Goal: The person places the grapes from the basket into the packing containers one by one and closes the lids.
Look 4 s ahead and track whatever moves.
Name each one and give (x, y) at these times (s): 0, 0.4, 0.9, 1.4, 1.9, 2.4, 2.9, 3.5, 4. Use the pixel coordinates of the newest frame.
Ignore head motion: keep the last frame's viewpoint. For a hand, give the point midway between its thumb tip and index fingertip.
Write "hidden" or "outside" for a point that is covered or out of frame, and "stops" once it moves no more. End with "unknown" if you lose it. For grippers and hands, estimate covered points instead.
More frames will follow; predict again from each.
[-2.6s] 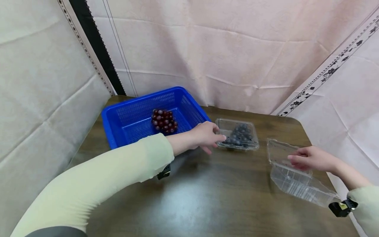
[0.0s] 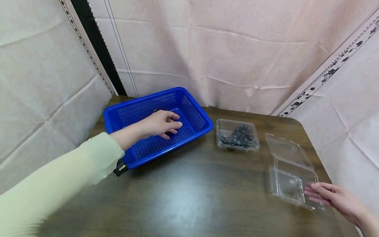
bunch of red grapes: (157, 111) (157, 111) (157, 111) (157, 111) (157, 111) (157, 111) (157, 111) (157, 111) (166, 121)
clear plastic clamshell container: (293, 174) (288, 179) (284, 193) (269, 194) (257, 192) (255, 192) (259, 193) stops
left hand: (180, 121) (174, 121) (172, 120) (172, 118) (170, 118) (166, 112) (157, 110) (155, 108) (159, 110)
right hand: (308, 188) (307, 192) (304, 205) (289, 203) (277, 200) (275, 197) (278, 198) stops

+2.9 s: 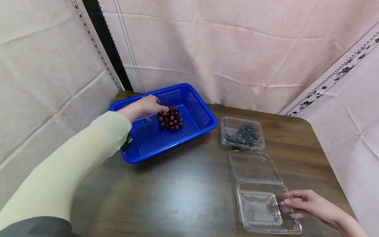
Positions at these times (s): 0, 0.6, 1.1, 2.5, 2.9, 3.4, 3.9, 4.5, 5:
bunch of red grapes: (171, 118) (171, 118) (171, 117) (171, 112) (170, 105) (173, 91) (179, 90) (203, 98) (225, 110)
left hand: (162, 106) (160, 105) (164, 106) (165, 106) (164, 98) (168, 87) (178, 86) (199, 91) (219, 101)

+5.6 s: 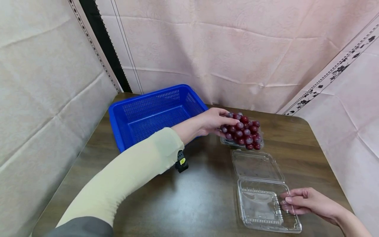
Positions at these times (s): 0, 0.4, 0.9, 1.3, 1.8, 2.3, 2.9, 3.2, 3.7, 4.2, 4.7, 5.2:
bunch of red grapes: (242, 131) (254, 144) (265, 159) (269, 170) (269, 188) (267, 196) (267, 199) (265, 202) (264, 204) stops
left hand: (236, 120) (246, 134) (256, 148) (262, 159) (262, 175) (261, 185) (264, 189) (263, 192) (262, 190) (261, 191) (251, 176) (234, 171)

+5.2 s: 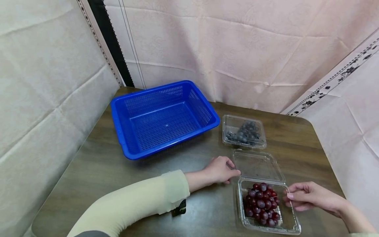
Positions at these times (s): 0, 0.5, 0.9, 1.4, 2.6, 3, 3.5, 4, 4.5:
bunch of red grapes: (262, 204) (262, 204) (262, 204) (266, 212) (256, 192) (254, 184) (253, 179) stops
clear plastic clamshell container: (264, 193) (263, 193) (264, 192) (266, 195) (265, 181) (264, 178) stops
left hand: (236, 171) (239, 172) (240, 169) (242, 175) (244, 153) (244, 152) (244, 151) (243, 152) (244, 158)
right hand: (288, 196) (284, 181) (281, 185) (283, 193) (276, 181) (277, 176) (275, 169) (281, 167) (287, 169)

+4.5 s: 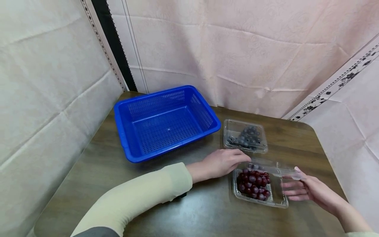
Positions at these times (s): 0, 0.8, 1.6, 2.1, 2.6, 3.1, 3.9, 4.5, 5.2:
left hand: (245, 162) (242, 170) (240, 172) (237, 166) (234, 180) (238, 188) stops
right hand: (289, 173) (284, 182) (284, 186) (284, 188) (283, 187) (284, 188) (283, 188) (284, 188) (288, 197)

